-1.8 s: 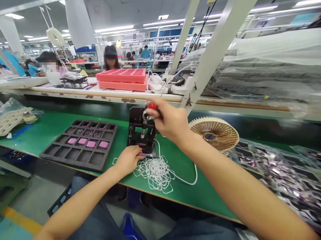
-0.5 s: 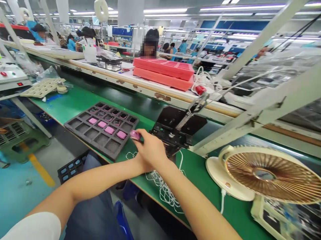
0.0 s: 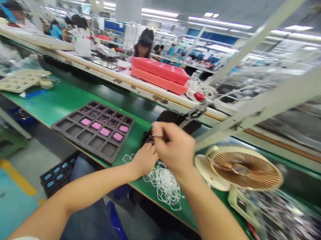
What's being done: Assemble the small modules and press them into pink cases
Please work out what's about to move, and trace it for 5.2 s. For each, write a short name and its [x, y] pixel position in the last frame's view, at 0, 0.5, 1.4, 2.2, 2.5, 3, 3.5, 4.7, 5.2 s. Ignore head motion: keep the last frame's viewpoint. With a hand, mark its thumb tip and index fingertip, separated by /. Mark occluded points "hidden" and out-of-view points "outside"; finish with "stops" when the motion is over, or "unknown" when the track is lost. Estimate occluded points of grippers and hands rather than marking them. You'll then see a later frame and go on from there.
red-handled press lever: [199, 97] [224, 92] [199, 131] stops
black tweezers: [160, 136] [238, 102] [236, 220] [185, 229] [183, 230] outside [190, 224] hidden hidden
pink module with yellow battery: [113, 123] [113, 123] [112, 117] [160, 193] [159, 191] [158, 190] [159, 179] hidden outside
right hand: [158, 123]/[155, 123] [207, 101]/[223, 80] [216, 204]/[206, 212] [165, 209]/[169, 204] [162, 207]/[166, 203] [159, 210]/[164, 204] [174, 197]/[178, 196] unknown

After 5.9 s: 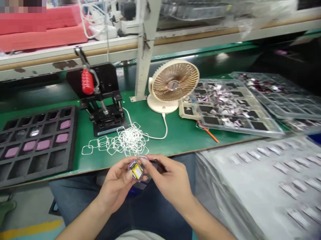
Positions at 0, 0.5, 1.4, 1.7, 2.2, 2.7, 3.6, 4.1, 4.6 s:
black tweezers: [157, 165] [137, 166] [136, 187] [136, 192] [129, 184] [136, 174] [139, 168] [240, 106] [267, 98]
pink module with yellow battery: [137, 171] [113, 172] [115, 168] [116, 168] [115, 163] [121, 167] [113, 177] hidden hidden
pink case cover: [142, 158] [121, 163] [119, 167] [118, 168] [115, 163] [122, 165] [113, 176] hidden hidden
left hand: [133, 171]/[136, 158] [109, 174]/[117, 158] [117, 179]/[112, 159] [117, 179]/[113, 159] [115, 165]/[113, 154] [119, 167]/[119, 157] [111, 177]/[117, 172] unknown
right hand: [145, 160]/[142, 158] [127, 170]/[123, 161] [125, 173]/[119, 170] [128, 174]/[119, 170] [125, 171]/[118, 161] [124, 170]/[127, 176] [134, 159]/[140, 176] [230, 110]/[231, 110] [231, 104]/[229, 109]

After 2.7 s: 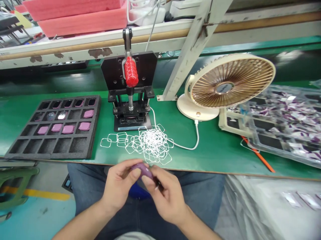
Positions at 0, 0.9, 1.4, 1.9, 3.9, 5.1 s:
black tweezers: [159, 184] [164, 178] outside outside hidden [162, 145]
pink module with yellow battery: [142, 171] [131, 180] hidden hidden [134, 155] [130, 159]
pink case cover: [143, 170] [131, 178] hidden hidden [134, 154] [130, 158]
left hand: [140, 172]/[141, 160] [130, 179]/[137, 176] unknown
right hand: [145, 176]/[147, 183] [160, 169]/[162, 188] [310, 132]/[312, 132] outside/[319, 132] unknown

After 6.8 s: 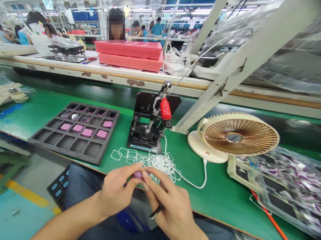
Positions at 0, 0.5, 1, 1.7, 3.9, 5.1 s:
black tweezers: [156, 212] [161, 184] [167, 129] hidden outside hidden
assembled pink case: hidden hidden hidden [146, 135] [96, 121] [96, 121]
pink module with yellow battery: [138, 175] [139, 177] [141, 161] [121, 158] hidden hidden
pink case cover: [138, 174] [139, 177] [141, 160] [121, 157] hidden hidden
left hand: [137, 175]/[142, 164] [138, 176]/[147, 175] [142, 164]/[146, 160] [123, 162]/[125, 156] [147, 147]/[149, 134] [94, 120]/[91, 117]
right hand: [150, 185]/[141, 172] [143, 177]/[139, 172] [164, 121]/[163, 106] [150, 142]/[145, 135] outside/[191, 30] unknown

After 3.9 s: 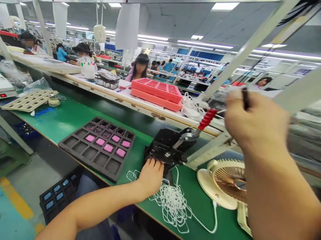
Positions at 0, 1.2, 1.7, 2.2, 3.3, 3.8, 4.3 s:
black tweezers: [245, 99] hidden hidden [176, 202] [190, 232] outside [204, 236]
pink module with yellow battery: [106, 134] hidden [106, 130] [156, 188] [159, 192] [161, 200] [158, 190]
left hand: [160, 175]/[162, 162] [113, 136]/[110, 132] [109, 127]/[110, 127] [162, 186]/[160, 182] [167, 194]/[164, 185] [172, 203]/[167, 191] [166, 190]/[160, 181]

